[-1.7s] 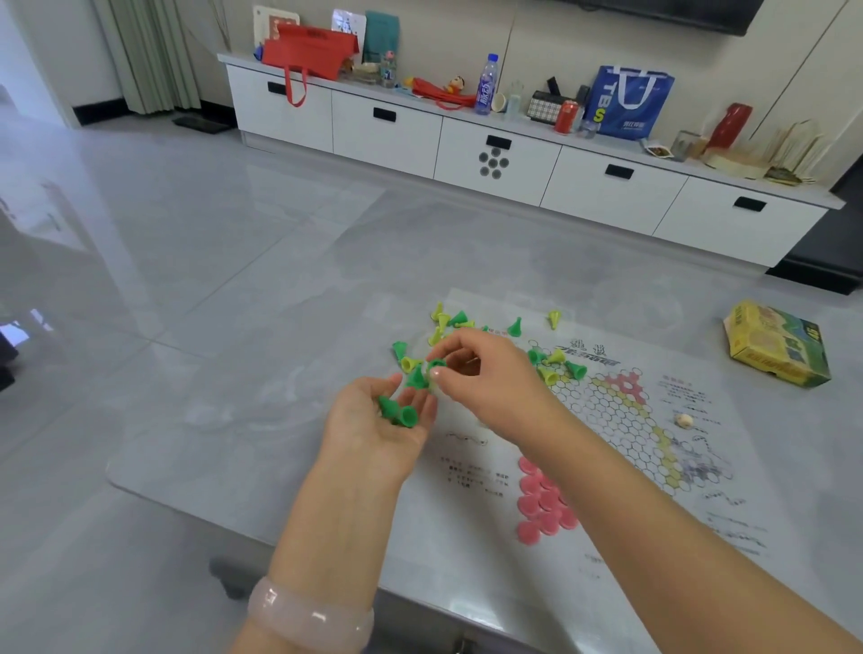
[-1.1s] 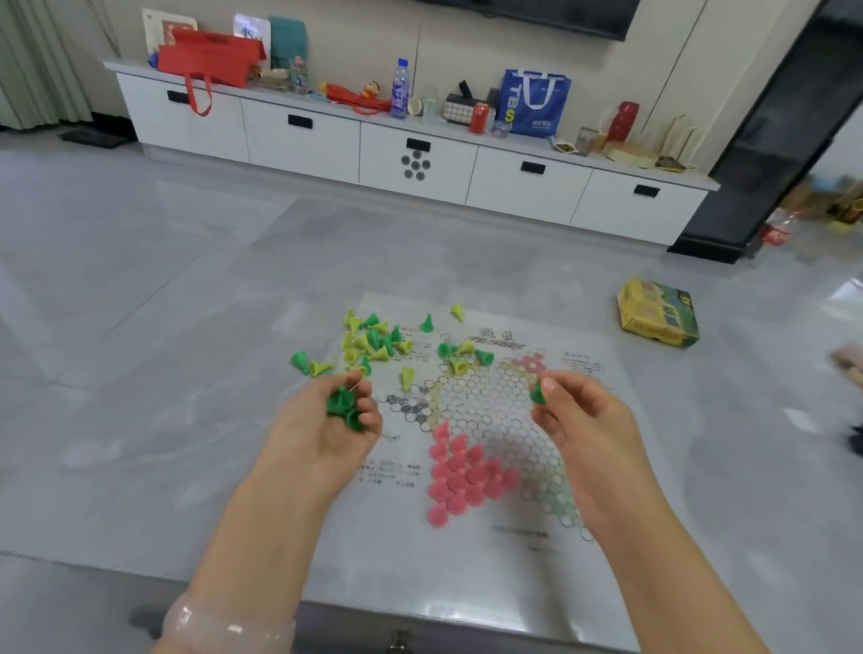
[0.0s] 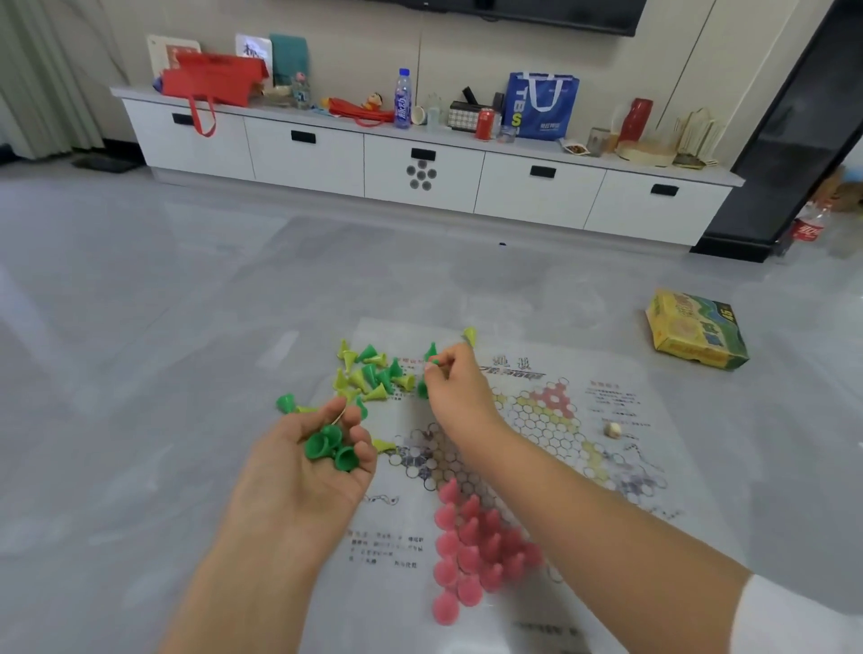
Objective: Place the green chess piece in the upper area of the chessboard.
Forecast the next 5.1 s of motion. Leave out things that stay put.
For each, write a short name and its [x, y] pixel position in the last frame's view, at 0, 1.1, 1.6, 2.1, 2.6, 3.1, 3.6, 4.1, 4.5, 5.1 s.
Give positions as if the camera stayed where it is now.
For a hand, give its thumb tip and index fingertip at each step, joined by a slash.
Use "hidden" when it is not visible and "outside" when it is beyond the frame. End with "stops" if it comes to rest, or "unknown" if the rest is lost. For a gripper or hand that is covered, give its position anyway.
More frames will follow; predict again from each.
green cone game piece: [423, 388] [454, 364] stops
green cone game piece: hidden hidden hidden [349, 425] [403, 419] [484, 349] [470, 367] stops
handful of green cone pieces: [332, 446] [314, 440] [314, 438] [360, 441] [413, 438] [389, 435] [384, 414] [380, 446] hidden hidden
left hand: [344, 407]/[355, 398] [322, 402]/[335, 388] [321, 399]/[333, 385] [353, 399]/[377, 386] [381, 393]/[433, 386] [393, 412]/[405, 396] [405, 381]/[416, 395] [394, 411]/[410, 400] [392, 421]/[399, 421] [413, 543]/[395, 513]
right hand: [431, 360]/[429, 359] [459, 352]/[454, 346] [457, 356]/[451, 349] [492, 346]/[484, 329] [404, 414]/[391, 399] [488, 338]/[480, 330] [478, 356]/[471, 357] [473, 362]/[467, 362] [471, 362]/[466, 359] [489, 365]/[478, 359]

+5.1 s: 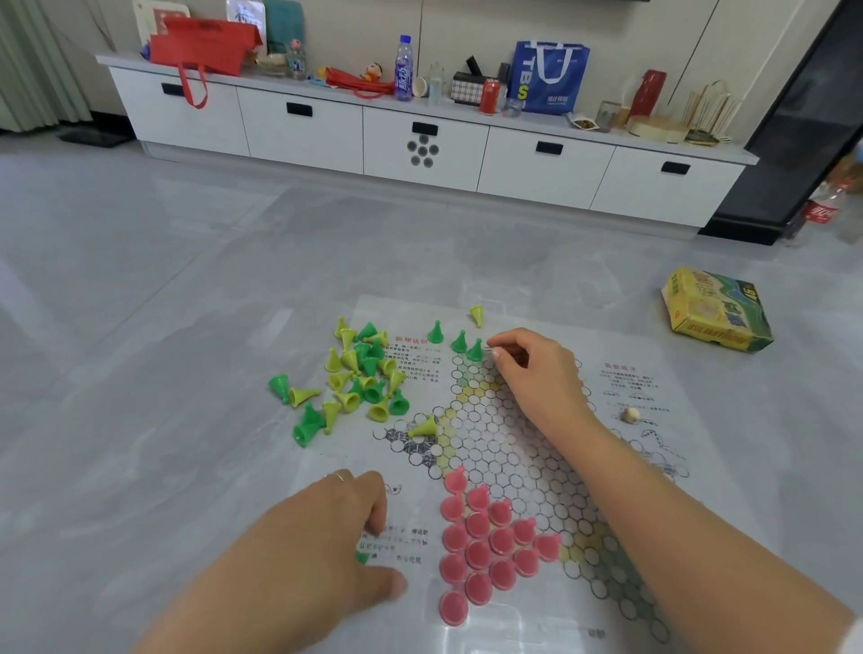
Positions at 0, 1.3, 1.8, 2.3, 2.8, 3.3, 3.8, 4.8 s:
green cone game piece: hidden [440, 402] [468, 355] [458, 358] [459, 358] [460, 357] [460, 357] hidden
green cone game piece: hidden [387, 418] [371, 390] hidden hidden hidden hidden [428, 383]
left hand: [418, 538]/[397, 505] [442, 395]/[397, 412] [378, 373]/[360, 403] [380, 375]/[359, 402] [382, 378]/[363, 406] [385, 377]/[364, 405] [384, 378]/[365, 406] [339, 414]/[351, 339]
right hand: [497, 346]/[486, 339] [452, 403]/[432, 397] [474, 343]/[469, 344] [461, 340]/[457, 345] [462, 339]/[457, 342] [465, 338]/[459, 341] [464, 336]/[458, 338] [431, 371]/[427, 368]

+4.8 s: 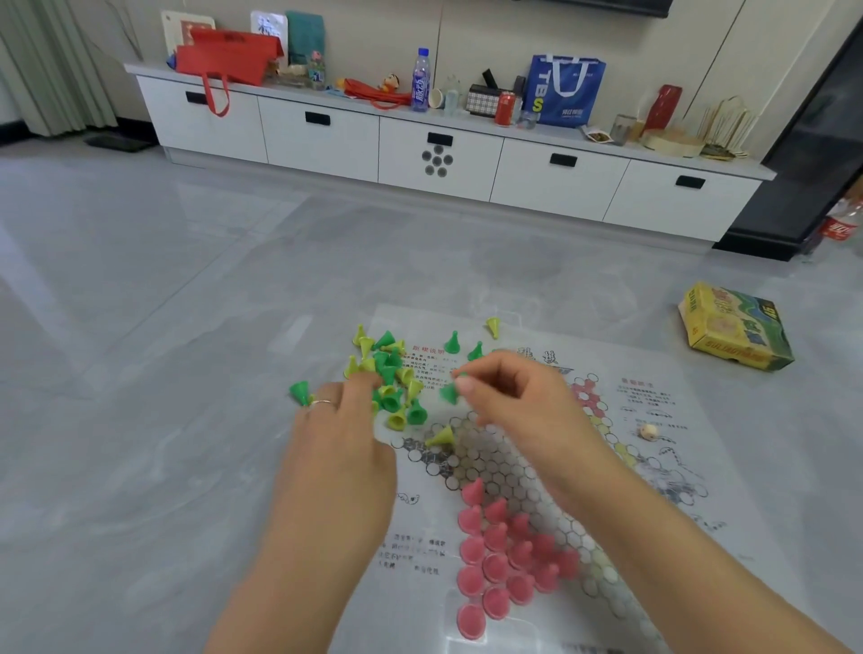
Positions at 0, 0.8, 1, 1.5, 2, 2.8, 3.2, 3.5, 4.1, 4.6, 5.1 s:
green cone game piece: [449, 394] [509, 373] stops
green cone game piece: hidden [329, 448] [324, 441] hidden hidden [430, 401] [500, 359] [521, 382] [489, 381] stops
green cone game piece: hidden hidden hidden [329, 402] [334, 400] [391, 396] [385, 395] [385, 397] [378, 394] stops
left hand: [361, 422]/[374, 348] [317, 447]/[330, 432] [318, 436]/[325, 421] [347, 393]/[354, 390] [354, 389]/[363, 389] [414, 397]/[424, 386] [406, 390]/[413, 384] [404, 390]/[413, 386] [398, 387]/[407, 383] stops
right hand: [452, 382]/[448, 379] [515, 357]/[511, 357] [516, 353]/[511, 355] [506, 361]/[504, 361] [504, 365]/[504, 356] [423, 408]/[408, 385] [497, 365]/[485, 352] [522, 374]/[521, 366] [497, 370]/[490, 369] [496, 369]/[489, 366] [520, 358]/[509, 346]

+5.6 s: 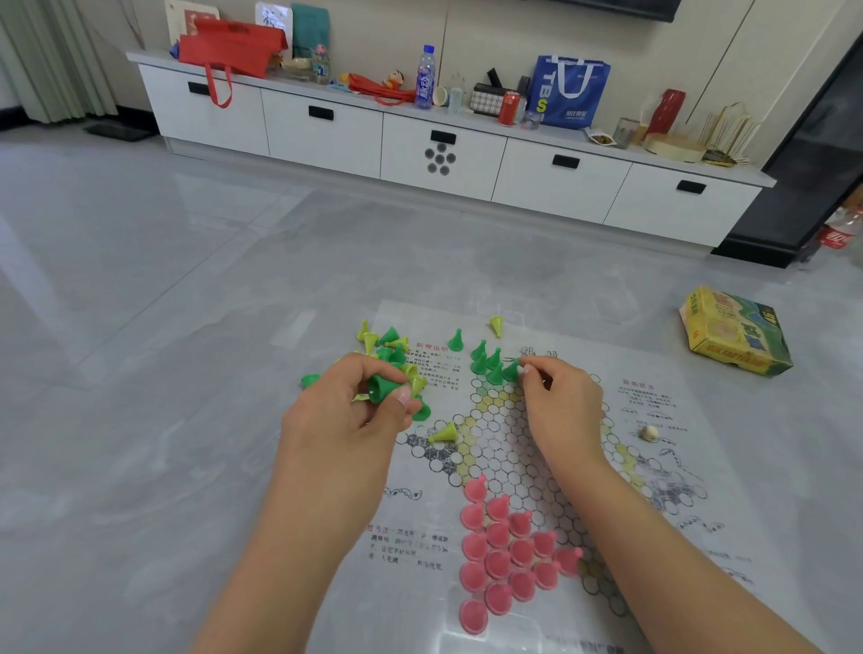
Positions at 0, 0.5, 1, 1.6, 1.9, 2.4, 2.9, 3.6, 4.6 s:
green cone game piece: [382, 388] [396, 391] [435, 384] [533, 350] [504, 375] [479, 382] [478, 381] hidden [481, 379]
green cone game piece: [309, 383] [309, 383] [309, 383] [309, 383] [321, 390] [340, 403] [405, 398] [495, 392] [533, 341]
left hand: [405, 381]/[412, 380] [416, 380]/[423, 381] [433, 375]/[466, 451] [337, 402]/[325, 368] [321, 395]/[318, 406] [357, 371]/[372, 373] [364, 368]/[372, 389] [478, 371]/[487, 399] [388, 322]/[388, 327]
right hand: [534, 361]/[523, 348] [529, 352]/[512, 344] [429, 393]/[411, 376] [550, 345]/[535, 336] [512, 364]/[503, 359] [485, 367]/[479, 363] [482, 368]/[479, 354] [481, 410]/[473, 387] [534, 339]/[531, 331]

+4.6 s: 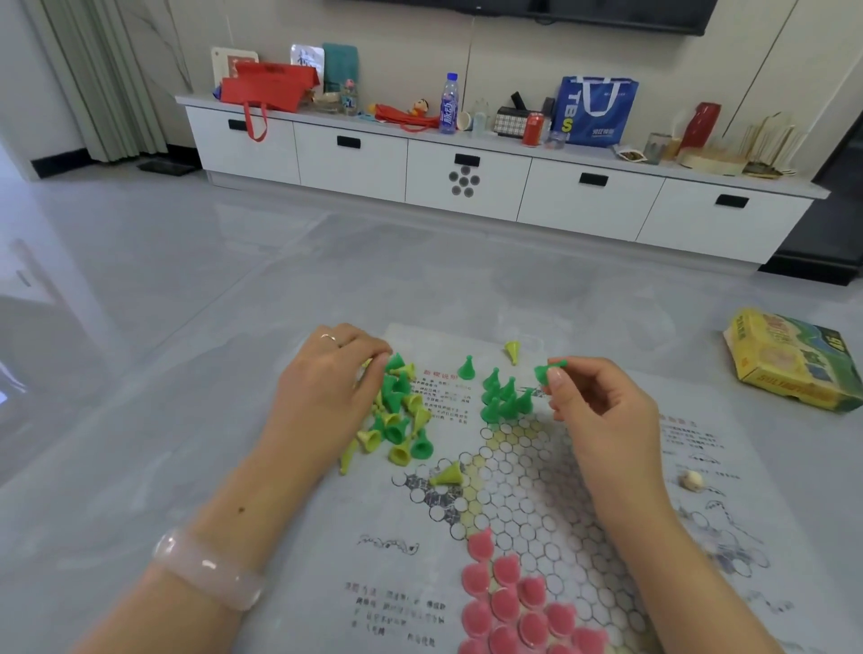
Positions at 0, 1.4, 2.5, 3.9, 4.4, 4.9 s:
green cone game piece: [546, 373] [561, 381] [545, 415] hidden [545, 415] [545, 415]
green cone game piece: hidden hidden [365, 364] [486, 411] [586, 375] [525, 419]
left hand: [386, 349]/[390, 354] [398, 389]/[416, 384] [389, 359]/[394, 360] [482, 410]/[480, 397] [458, 412]/[469, 398] [383, 349]/[399, 342]
right hand: [549, 369]/[546, 361] [571, 370]/[560, 371] [552, 401]/[540, 397] [479, 418]/[467, 389] [587, 369]/[586, 364] [531, 408]/[526, 404]

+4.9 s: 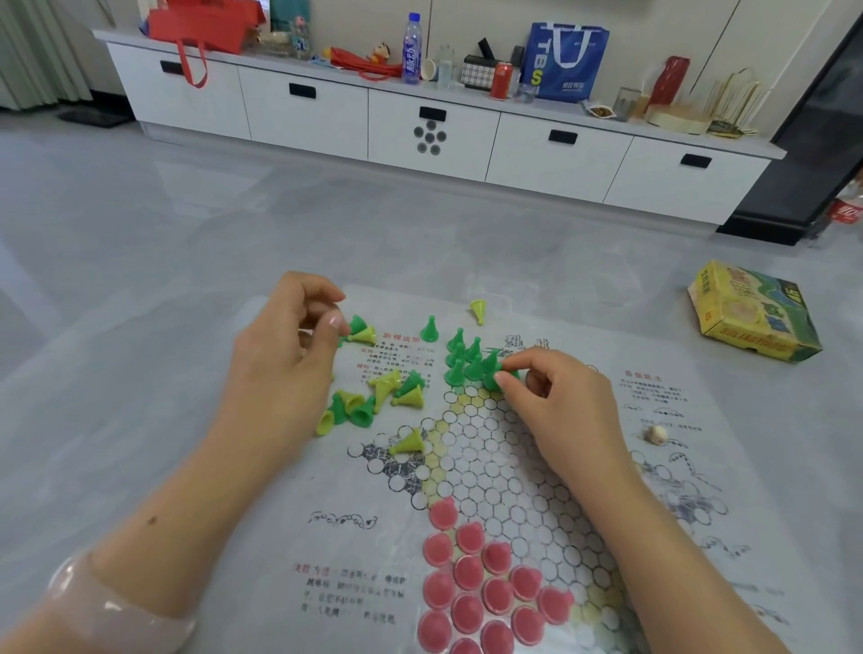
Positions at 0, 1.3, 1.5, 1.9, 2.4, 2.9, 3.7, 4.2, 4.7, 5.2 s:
green cone game piece: [361, 414] [361, 414] [361, 414] [361, 414] [371, 398] [383, 335] [430, 378] [504, 370] [472, 387] [472, 388]
green cone game piece: hidden hidden hidden hidden [353, 405] [355, 343] [400, 381] [360, 356] stops
left hand: [332, 308]/[348, 299] [385, 431]/[362, 388] [371, 425]/[363, 400] [370, 380]/[369, 358] [395, 388]/[390, 362] [379, 343]/[387, 332] [430, 384]/[436, 376] [371, 353]/[378, 353] [376, 356]/[399, 338] [376, 356]/[399, 336]
right hand: [497, 369]/[491, 364] [497, 367]/[490, 355] [495, 359]/[489, 341] [513, 348]/[498, 345] [521, 344]/[500, 347] [506, 337]/[487, 328] [438, 367]/[433, 369] [508, 357]/[497, 350] [479, 378]/[476, 378] [479, 379]/[475, 376]

